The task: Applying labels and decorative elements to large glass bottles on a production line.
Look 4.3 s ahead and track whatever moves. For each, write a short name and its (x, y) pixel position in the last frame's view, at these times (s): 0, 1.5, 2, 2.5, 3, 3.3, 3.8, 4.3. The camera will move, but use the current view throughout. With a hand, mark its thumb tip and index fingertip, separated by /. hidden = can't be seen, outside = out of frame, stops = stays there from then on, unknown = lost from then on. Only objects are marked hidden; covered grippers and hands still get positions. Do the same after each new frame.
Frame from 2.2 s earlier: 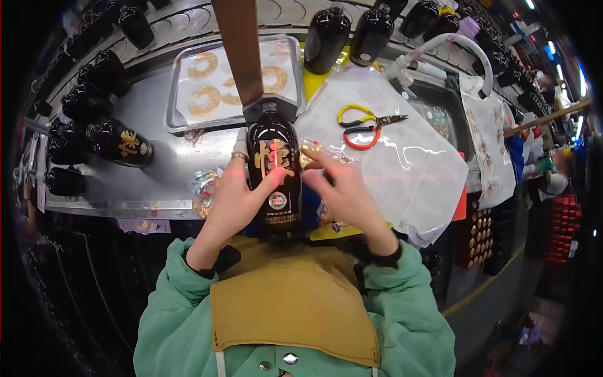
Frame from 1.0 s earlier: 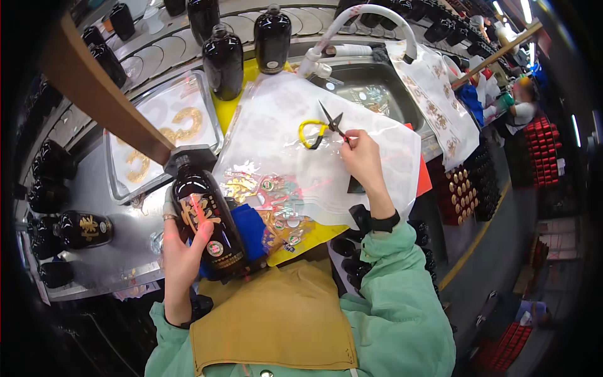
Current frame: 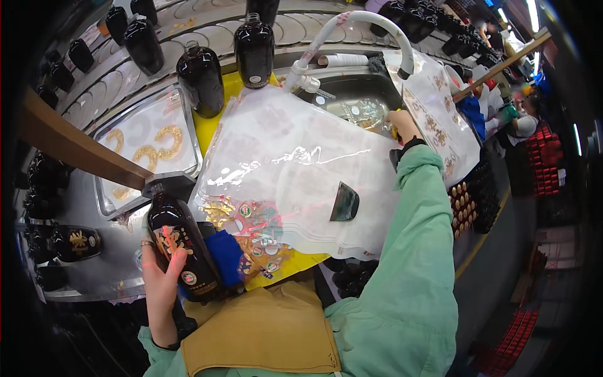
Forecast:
dark glass bottle with gold character: (181, 245) (172, 240) (172, 240) (172, 240) (172, 240) (172, 240) (172, 240) (189, 261)
red and yellow handled scissors: (394, 126) (336, 228) (294, 263) (287, 258) (283, 262) (280, 263) (273, 265) (289, 216)
red and gold decal: hidden hidden (251, 189) (251, 189) (251, 197) (254, 204) (259, 216) (195, 236)
left hand: (181, 250)/(166, 227) (251, 192)/(250, 178) (233, 193)/(233, 183) (233, 193)/(235, 177) (233, 202)/(232, 177) (236, 208)/(233, 181) (241, 220)/(237, 199) (183, 241)/(181, 204)
right hand: (386, 117)/(390, 121) (343, 230)/(322, 225) (307, 289)/(295, 271) (290, 285)/(287, 269) (286, 281)/(284, 273) (295, 284)/(281, 275) (292, 280)/(275, 274) (326, 205)/(336, 186)

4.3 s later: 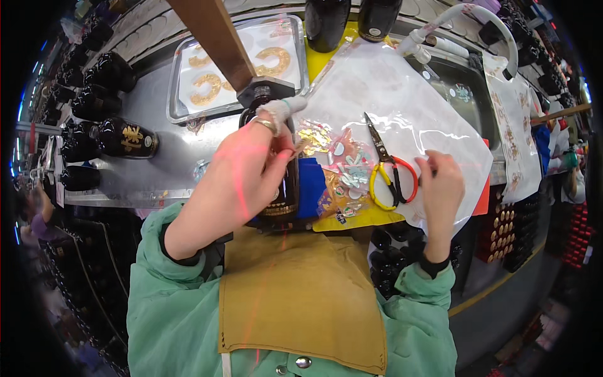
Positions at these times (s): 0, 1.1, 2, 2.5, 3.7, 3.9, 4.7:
dark glass bottle with gold character: (278, 174) (277, 158) stops
dark green scraper: hidden (319, 139) (321, 132) (321, 131) (322, 145) (303, 160) (316, 129)
red and gold decal: (298, 148) (274, 123) (277, 128) stops
left hand: (280, 150)/(296, 109) (249, 115)/(258, 105) (257, 121)/(266, 108) (257, 124)/(266, 111) (259, 119)/(268, 108) (265, 122)/(267, 110) (260, 119)/(267, 107)
right hand: (413, 169)/(427, 154) (307, 98)/(295, 104) (285, 119)/(296, 114) (285, 121)/(296, 115) (320, 124)/(315, 110) (304, 130)/(297, 121) (290, 117)/(298, 115)

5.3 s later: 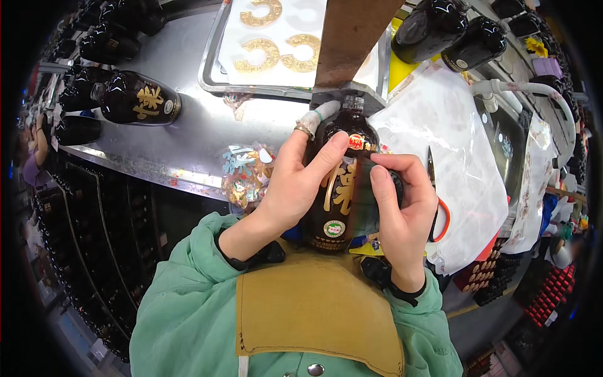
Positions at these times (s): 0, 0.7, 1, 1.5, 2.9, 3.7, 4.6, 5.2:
dark green scraper: (369, 195) (364, 196) (364, 195) (395, 153) (397, 153) (378, 158) (398, 158) (373, 100)
left hand: (339, 133)/(339, 111) (343, 136)/(337, 113) (343, 135)/(337, 112) (339, 132)/(338, 114) (337, 131)/(341, 113) (346, 186)/(331, 135) (361, 182)/(336, 154) (363, 190)/(324, 142)
right hand: (376, 169)/(376, 162) (373, 165)/(376, 163) (379, 164)/(380, 157) (369, 138)/(375, 139) (403, 134)/(404, 127) (395, 131)/(392, 122) (407, 132)/(404, 123) (380, 97)/(379, 86)

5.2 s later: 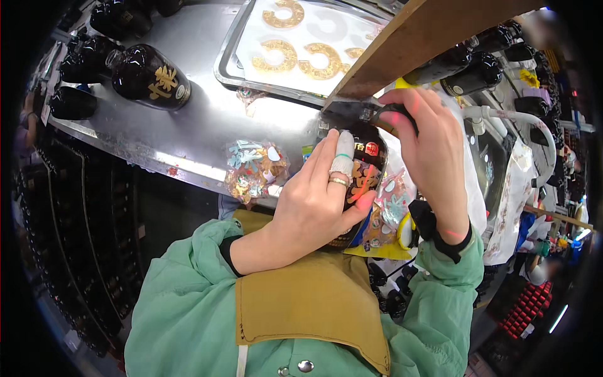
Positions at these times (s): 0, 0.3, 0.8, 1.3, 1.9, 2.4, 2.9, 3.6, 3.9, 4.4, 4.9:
dark glass bottle with gold character: (361, 179) (359, 181) (350, 170) (354, 179) (357, 183) (353, 183) (348, 180) (352, 181) (351, 180) (350, 182) (344, 183)
dark green scraper: (388, 115) (409, 126) (409, 156) (402, 138) (361, 129) (361, 121) (404, 142) (387, 159) (394, 153) (389, 161) (444, 184)
red and gold decal: (371, 149) (370, 148) (362, 146) (368, 147) (370, 148) (370, 144) (363, 144) (364, 145) (366, 146) (368, 145) (346, 130)
left hand: (368, 193)/(339, 147) (365, 194)/(337, 148) (357, 185)/(368, 153) (360, 203)/(336, 144) (363, 205)/(335, 136) (360, 200)/(331, 138) (350, 195)/(332, 134) (352, 198)/(353, 141) (355, 202)/(340, 132) (330, 193)/(323, 143) (363, 176)/(350, 153)
right hand: (394, 113)/(395, 104) (412, 116)/(414, 105) (420, 146)/(425, 133) (415, 132)/(412, 115) (375, 124)/(361, 110) (372, 115)/(363, 104) (417, 127)/(413, 116) (399, 144)/(394, 136) (418, 135)/(413, 124) (406, 148)/(404, 139) (466, 166)/(459, 156)

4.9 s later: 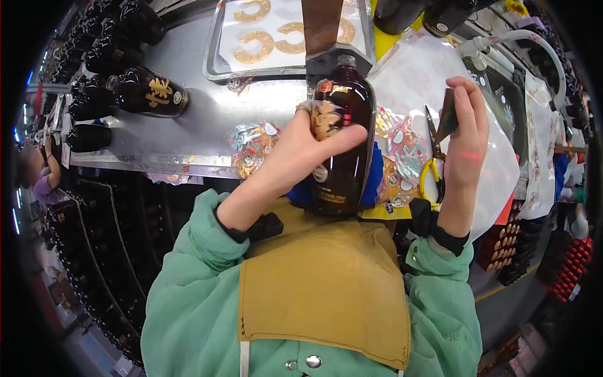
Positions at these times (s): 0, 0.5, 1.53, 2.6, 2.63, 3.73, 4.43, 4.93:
dark glass bottle with gold character: (339, 139) (370, 215) (447, 283) (451, 275) (451, 276) (451, 276) (451, 276) hidden
dark green scraper: (447, 115) (459, 115) hidden hidden hidden hidden hidden hidden
dark glass bottle with gold character: hidden hidden (458, 246) (458, 246) (458, 246) (459, 244) (468, 230) (499, 287)
dark glass bottle with gold character: hidden hidden (454, 259) (454, 259) (454, 259) hidden (456, 238) (483, 307)
left hand: (352, 124)/(342, 111) (342, 198)/(398, 176) (411, 153)/(423, 124) (431, 127)/(436, 100) (434, 126)/(438, 99) (457, 117)/(449, 101) (442, 120)/(441, 104) (417, 206)/(444, 175)
right hand: (461, 88)/(452, 81) (419, 117)/(417, 108) (456, 292)/(456, 293) (444, 271)/(448, 270) (446, 271)/(451, 270) (455, 248)/(458, 247) (466, 240)/(467, 240) (503, 314)/(504, 312)

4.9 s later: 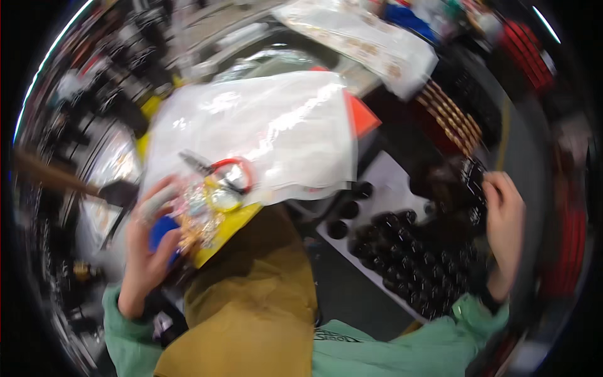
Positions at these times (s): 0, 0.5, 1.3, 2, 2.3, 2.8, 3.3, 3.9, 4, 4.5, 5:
dark green scraper: hidden hidden (36, 202) (43, 211) (43, 195) hidden hidden outside outside (522, 272) hidden
dark glass bottle with gold character: (443, 179) (110, 337) (91, 281) (88, 295) (74, 296) (95, 287) (92, 281) (237, 302) (281, 286) (449, 243) (456, 177)
dark glass bottle with gold character: (452, 217) (318, 258) (60, 253) (65, 260) (69, 251) (47, 273) hidden outside outside (482, 298) (475, 208)
left hand: (175, 228)/(172, 189) (155, 357)/(156, 286) (108, 269)/(92, 285) (108, 276)/(92, 293) (112, 271)/(69, 260) (110, 284)/(93, 301) (122, 282)/(104, 279) (228, 316)/(195, 252) (251, 308)/(234, 245) (385, 251)/(412, 186) (431, 201)/(443, 151)
right hand: (491, 189)/(490, 186) (97, 325)/(79, 318) (42, 213)/(40, 213) (40, 224)/(44, 220) (28, 212)/(44, 206) unknown

